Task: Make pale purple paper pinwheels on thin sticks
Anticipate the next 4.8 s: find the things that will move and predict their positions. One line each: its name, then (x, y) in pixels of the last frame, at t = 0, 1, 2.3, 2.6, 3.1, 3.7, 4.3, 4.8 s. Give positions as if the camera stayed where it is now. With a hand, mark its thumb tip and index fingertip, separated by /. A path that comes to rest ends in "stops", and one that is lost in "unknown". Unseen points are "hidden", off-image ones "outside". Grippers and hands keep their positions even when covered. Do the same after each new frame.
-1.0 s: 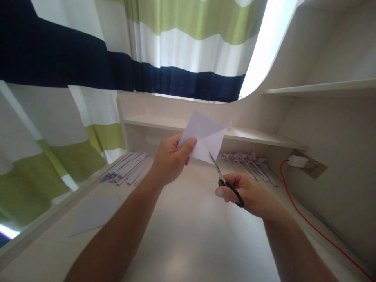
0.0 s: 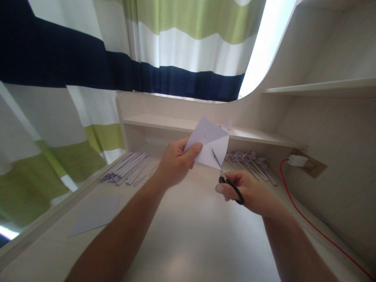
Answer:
pale purple creased paper square: (207, 143) (208, 144) (211, 176) (218, 167) (219, 156) (198, 135) (204, 138) (203, 138)
black-handled scissors: (224, 177) (225, 176) (241, 162) (246, 160) (246, 159) (223, 177) (218, 178) (218, 178)
left hand: (202, 143)/(194, 160) (205, 145)/(196, 161) (208, 172)/(202, 177) (210, 164)/(207, 161) (213, 160)/(209, 166) (194, 139)/(189, 151) (200, 143)/(195, 155) (198, 143)/(193, 155)
right hand: (212, 190)/(226, 196) (212, 186)/(227, 197) (225, 171)/(229, 172) (225, 166)/(228, 168) (227, 161)/(230, 168) (215, 182)/(218, 187) (207, 191)/(216, 193) (207, 188)/(219, 195)

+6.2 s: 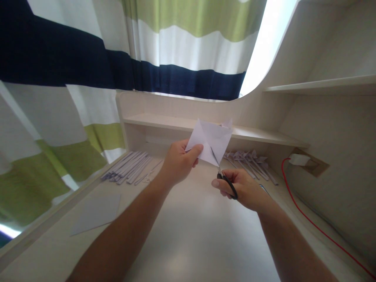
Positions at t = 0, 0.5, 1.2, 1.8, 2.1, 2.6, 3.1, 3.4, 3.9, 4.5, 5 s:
pale purple creased paper square: (208, 143) (208, 142) (209, 143) (209, 142) (209, 143) (204, 138) (206, 136) (193, 149) (189, 214) (193, 183) (196, 206)
black-handled scissors: (222, 175) (222, 174) (223, 174) (224, 174) (224, 174) (222, 177) (241, 167) (221, 202) (215, 236) (201, 224) (201, 224)
left hand: (203, 145)/(197, 159) (203, 145)/(197, 159) (203, 146)/(197, 161) (204, 147)/(197, 162) (204, 146)/(197, 161) (200, 142)/(193, 157) (202, 142)/(196, 156) (192, 156)/(187, 164) (187, 225)/(182, 229) (192, 191)/(188, 194) (195, 206)/(193, 202)
right hand: (210, 183)/(222, 192) (209, 183)/(222, 192) (210, 182)/(224, 192) (211, 182)/(224, 192) (210, 182)/(224, 192) (211, 186)/(222, 194) (227, 176)/(236, 184) (212, 213)/(230, 212) (210, 237)/(220, 233) (210, 191)/(207, 191) (199, 200)/(200, 201)

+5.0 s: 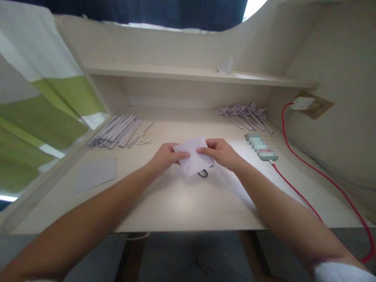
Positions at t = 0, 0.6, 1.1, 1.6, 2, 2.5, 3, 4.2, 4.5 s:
pale purple creased paper square: (194, 155) (191, 167) (184, 152) (186, 152) (186, 154) stops
left hand: (192, 155)/(190, 153) (192, 169)/(189, 169) (185, 154)/(184, 155) (187, 152)/(186, 154) (187, 154)/(188, 154) (188, 159)/(186, 159) (188, 155)/(187, 155) stops
right hand: (197, 149)/(198, 152) (192, 161)/(198, 166) (203, 160)/(199, 149) (198, 171)/(194, 171) (198, 169)/(197, 170) (197, 168)/(199, 167) (199, 166)/(200, 165) stops

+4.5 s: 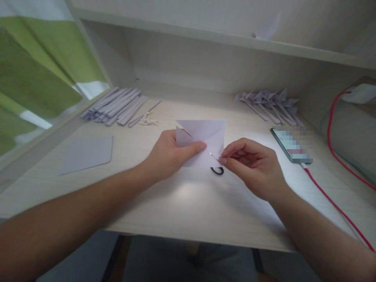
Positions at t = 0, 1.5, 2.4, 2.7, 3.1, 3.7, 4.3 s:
pale purple creased paper square: (200, 143) (192, 132) (180, 118) stops
black-handled scissors: (216, 165) (215, 159) (225, 151) stops
left hand: (207, 145)/(203, 146) (200, 132)/(195, 133) (187, 115)/(186, 109) (186, 116)/(186, 106) (187, 115)/(185, 110) stops
right hand: (219, 160)/(223, 157) (219, 165)/(222, 158) (221, 166)/(225, 160) (218, 175)/(225, 164) (216, 171)/(226, 164) (217, 171)/(228, 166) (217, 170)/(229, 166)

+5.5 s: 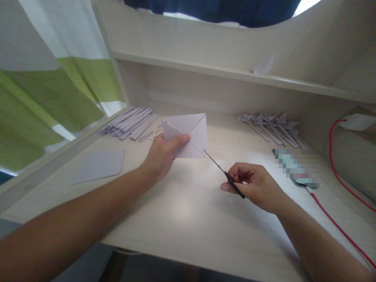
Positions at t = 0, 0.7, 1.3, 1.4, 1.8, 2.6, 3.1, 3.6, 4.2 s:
pale purple creased paper square: (186, 136) (197, 151) (201, 166) (203, 173) (206, 175) (203, 157) (203, 157) (205, 161) (204, 162)
black-handled scissors: (226, 173) (231, 167) (228, 178) (228, 188) stops
left hand: (194, 135)/(190, 131) (199, 151)/(196, 153) (203, 167)/(197, 169) (205, 174)/(200, 174) (207, 174)/(203, 169) (206, 159)/(203, 160) (207, 159)/(204, 159) (209, 163)/(204, 162) (210, 165)/(206, 157)
right hand: (219, 188)/(232, 187) (223, 174)/(234, 175) (227, 177)/(234, 181) (226, 167)/(230, 176) (220, 174)/(223, 180) (218, 174)/(220, 166) (222, 181)/(220, 179) (219, 182)/(221, 181) (220, 178)/(224, 178)

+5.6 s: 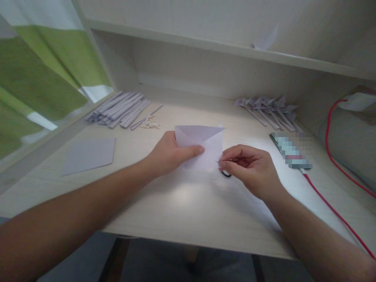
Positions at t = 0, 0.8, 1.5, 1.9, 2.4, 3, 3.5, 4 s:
pale purple creased paper square: (200, 147) (200, 148) (200, 148) (199, 145) (195, 139) (192, 134) (188, 128) (183, 125)
black-handled scissors: (225, 171) (225, 171) (225, 171) (225, 171) (225, 171) (226, 158) (225, 145) (224, 154)
left hand: (206, 149)/(202, 142) (206, 149)/(203, 143) (206, 149)/(203, 142) (206, 147)/(202, 141) (202, 140)/(196, 135) (197, 136)/(193, 132) (194, 130)/(190, 123) (188, 126)/(185, 118)
right hand: (218, 163)/(222, 161) (216, 164)/(224, 162) (216, 161)/(220, 163) (216, 160)/(218, 164) (222, 159)/(229, 161) (229, 164)/(232, 167) (222, 159)/(221, 156) (213, 167)/(224, 165)

